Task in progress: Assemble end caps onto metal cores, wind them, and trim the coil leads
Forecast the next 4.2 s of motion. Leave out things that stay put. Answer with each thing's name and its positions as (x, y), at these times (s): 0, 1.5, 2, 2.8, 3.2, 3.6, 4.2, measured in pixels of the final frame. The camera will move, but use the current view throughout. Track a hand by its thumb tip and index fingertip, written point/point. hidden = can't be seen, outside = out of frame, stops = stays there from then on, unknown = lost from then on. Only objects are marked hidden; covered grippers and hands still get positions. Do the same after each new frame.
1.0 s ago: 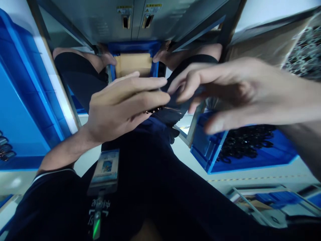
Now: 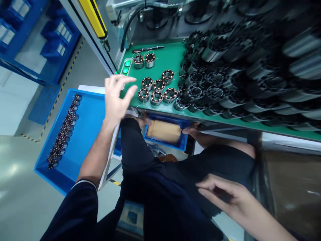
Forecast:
copper-wound stator core: (138, 62) (231, 160) (211, 160) (199, 170) (197, 170) (190, 173) (177, 155)
left hand: (138, 86)/(136, 80) (186, 166)/(183, 160) (213, 167)/(198, 154) (196, 173)/(197, 166) (189, 162)/(184, 165) (206, 199)/(200, 156) (197, 165)/(185, 139)
right hand: (197, 187)/(198, 190) (234, 165)/(234, 138) (208, 163)/(221, 140) (197, 186)/(213, 154) (201, 192)/(214, 158) (191, 185)/(198, 152) (178, 172)/(187, 147)

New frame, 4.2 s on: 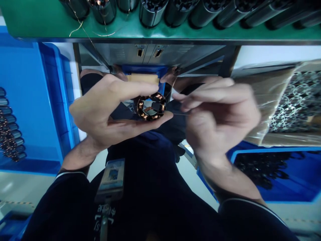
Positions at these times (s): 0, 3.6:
copper-wound stator core: (151, 106) outside
left hand: (168, 113)/(153, 77) (33, 16)/(29, 24)
right hand: (148, 126)/(157, 92) (174, 121)/(173, 121)

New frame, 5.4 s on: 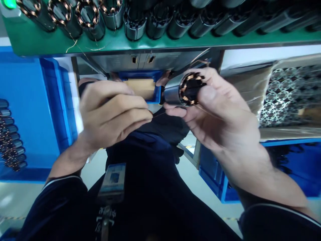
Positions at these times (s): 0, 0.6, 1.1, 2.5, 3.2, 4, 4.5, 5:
copper-wound stator core: (184, 90) (179, 103) (168, 113) (158, 117) (156, 110) (159, 115) (161, 126) (158, 129)
right hand: (184, 92)/(182, 83) (172, 106)/(177, 92) (160, 125)/(167, 101) (163, 114)/(159, 95) (163, 109)/(162, 99) (162, 129)/(167, 128) (190, 147)/(190, 116) unknown

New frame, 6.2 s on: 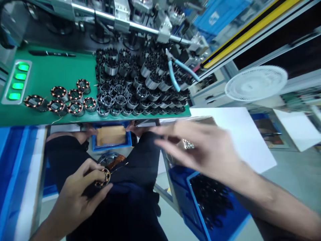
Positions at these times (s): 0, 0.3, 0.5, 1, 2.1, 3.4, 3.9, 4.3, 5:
copper-wound stator core: (36, 103) (36, 103) (36, 103) (36, 103) (36, 103) (36, 103) (36, 103) (36, 103) (56, 142)
copper-wound stator core: (102, 177) (99, 181) (94, 180) (88, 163) (93, 154) hidden outside outside hidden
blue-handled wire cutters: (177, 68) (173, 69) (174, 68) (150, 164) (114, 152) (117, 148) hidden hidden (115, 156)
left hand: (106, 178)/(104, 181) (103, 188)/(100, 188) (99, 183)/(96, 186) (101, 158)/(90, 166) (105, 151)/(95, 156) unknown
right hand: (156, 140)/(154, 136) (174, 61)/(176, 61) (172, 61)/(177, 62) (134, 170)/(132, 159) (112, 159)/(109, 156) (119, 153)/(114, 142) unknown

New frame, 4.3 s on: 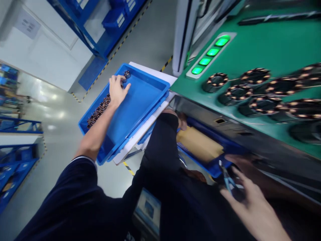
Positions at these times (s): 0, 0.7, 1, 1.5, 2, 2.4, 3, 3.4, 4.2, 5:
copper-wound stator core: (236, 94) (236, 94) (236, 94) (236, 94) (236, 94) (236, 94) (236, 94) (236, 94) (236, 94) (254, 158)
copper-wound stator core: (215, 83) (232, 132) (254, 181) (255, 186) (251, 185) (264, 173) (279, 187) (229, 150) (123, 80) hidden
blue-handled wire cutters: hidden (256, 200) (282, 217) (281, 219) (275, 216) (257, 198) (273, 206) (250, 186) (217, 180) (261, 204)
left hand: (134, 84)/(127, 81) (249, 144)/(233, 137) (290, 209)/(257, 189) (284, 214)/(262, 197) (278, 216)/(252, 192) (283, 183)/(251, 172) (300, 207)/(273, 189) (238, 158)/(218, 151) (132, 77)/(124, 78) (267, 177)/(268, 168)

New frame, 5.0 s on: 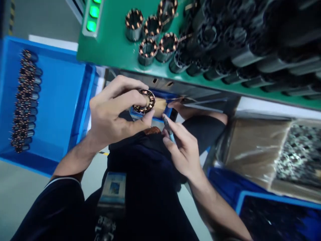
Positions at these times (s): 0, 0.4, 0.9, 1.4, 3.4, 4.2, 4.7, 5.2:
copper-wound stator core: (144, 101) (156, 117) (148, 112) (162, 108) hidden hidden hidden hidden
copper-wound stator core: (134, 25) hidden hidden hidden (106, 21) (158, 117) (153, 110) (163, 109)
blue-handled wire cutters: (169, 129) (177, 129) (172, 117) (170, 124) (161, 133) (178, 128) (176, 121) (172, 127)
left hand: (153, 111)/(149, 104) (171, 133)/(159, 121) (165, 121)/(154, 116) (167, 113)/(161, 113) (118, 24)/(105, 30) (176, 127)/(159, 124) (170, 122)/(154, 115) (178, 113)/(161, 115)
right hand: (164, 136)/(159, 116) (170, 138)/(164, 116) (164, 125)/(161, 112) (163, 126)/(166, 106) (159, 137)/(153, 122) (172, 135)/(163, 115) (165, 127)/(164, 111) (163, 125)/(166, 107)

